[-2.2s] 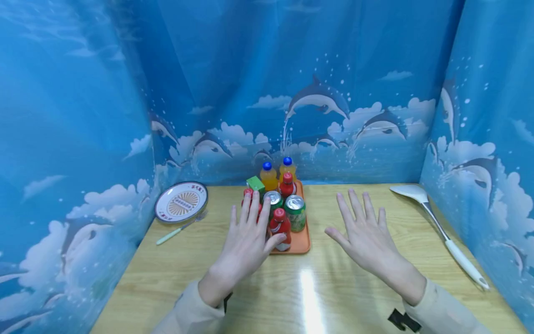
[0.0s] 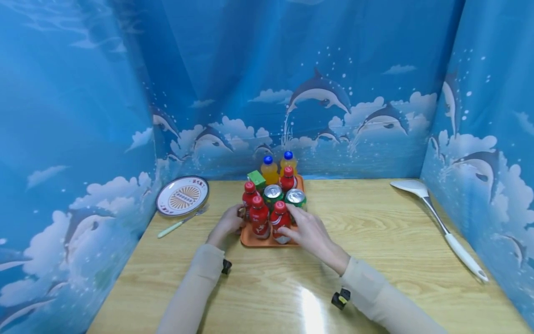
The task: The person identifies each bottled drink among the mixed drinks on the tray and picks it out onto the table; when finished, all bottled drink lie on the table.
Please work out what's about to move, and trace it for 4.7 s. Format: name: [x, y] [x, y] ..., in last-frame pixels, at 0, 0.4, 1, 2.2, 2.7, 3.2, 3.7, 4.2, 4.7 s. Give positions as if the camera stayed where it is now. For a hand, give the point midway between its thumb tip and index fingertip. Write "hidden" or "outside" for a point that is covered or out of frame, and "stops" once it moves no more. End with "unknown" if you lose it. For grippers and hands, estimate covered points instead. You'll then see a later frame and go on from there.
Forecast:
red drink bottle: [280, 223] [280, 224] [282, 224] [300, 184] [320, 167] [328, 163] [329, 167] [330, 168] [333, 170]
right hand: [280, 217] [280, 219] [281, 218] [304, 174] [325, 156] [333, 152] [333, 157] [334, 160] [338, 162]

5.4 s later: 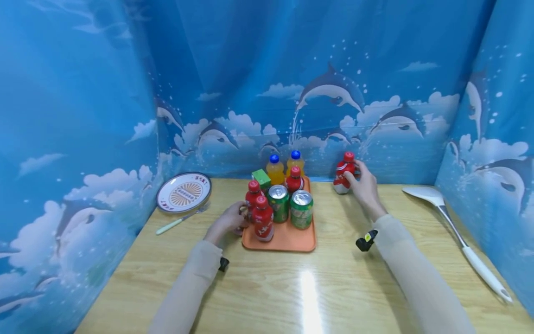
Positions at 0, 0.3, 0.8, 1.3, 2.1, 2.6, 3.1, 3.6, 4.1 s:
red drink bottle: [263, 220] [263, 220] [263, 220] [263, 220] [263, 220] [260, 222] [259, 218] [263, 210] [266, 207]
right hand: [350, 164] [352, 160] [322, 163] [278, 195] [261, 213] [258, 218] [258, 214] [262, 206] [267, 199]

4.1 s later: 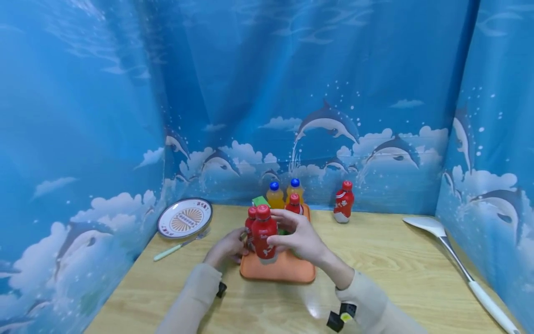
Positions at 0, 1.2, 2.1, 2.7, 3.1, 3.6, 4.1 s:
red drink bottle: [264, 234] [310, 204] [357, 198] [367, 201] [368, 202] [365, 203] [364, 202]
right hand: [265, 225] [314, 195] [362, 187] [370, 191] stops

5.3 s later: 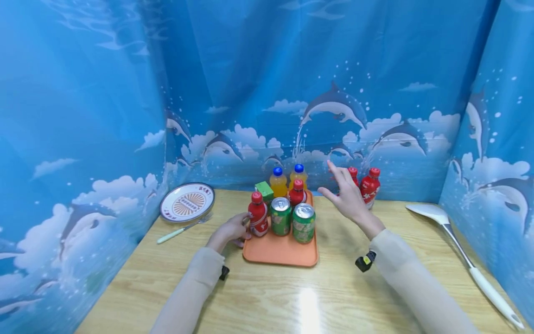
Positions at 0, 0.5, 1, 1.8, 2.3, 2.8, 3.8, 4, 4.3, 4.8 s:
red drink bottle: [297, 195] [297, 195] [297, 195] [297, 195] [296, 194] [296, 193] [306, 182] [310, 178] [315, 177] [330, 182]
right hand: [323, 176] [303, 187] [301, 192] [299, 191] [298, 191] [298, 191] [312, 171] [316, 167] [323, 164] [338, 166]

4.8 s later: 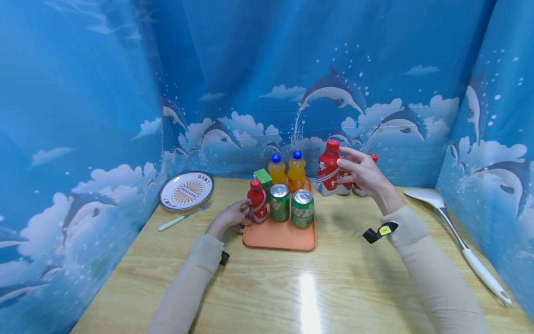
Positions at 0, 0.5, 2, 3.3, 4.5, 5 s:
red drink bottle: [329, 168] [357, 168] [388, 177] [384, 180] stops
right hand: [336, 153] [367, 155] [396, 164] [367, 142] [258, 188] [255, 192]

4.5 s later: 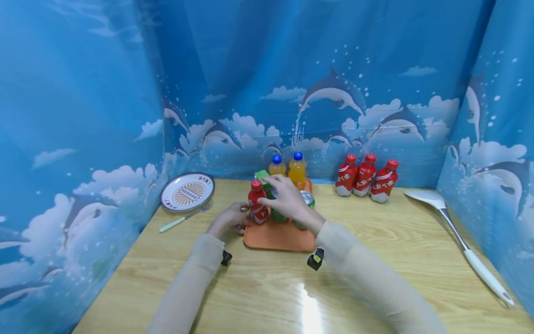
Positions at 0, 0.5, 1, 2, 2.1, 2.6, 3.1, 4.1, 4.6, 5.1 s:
red drink bottle: [258, 202] [258, 202] [256, 203] [254, 192] [255, 191] [261, 185] [263, 183] [275, 182] [304, 167] [329, 168]
right hand: [259, 189] [256, 193] [253, 198] [250, 188] [251, 186] [258, 177] [262, 173] [278, 169] [310, 154] [335, 156]

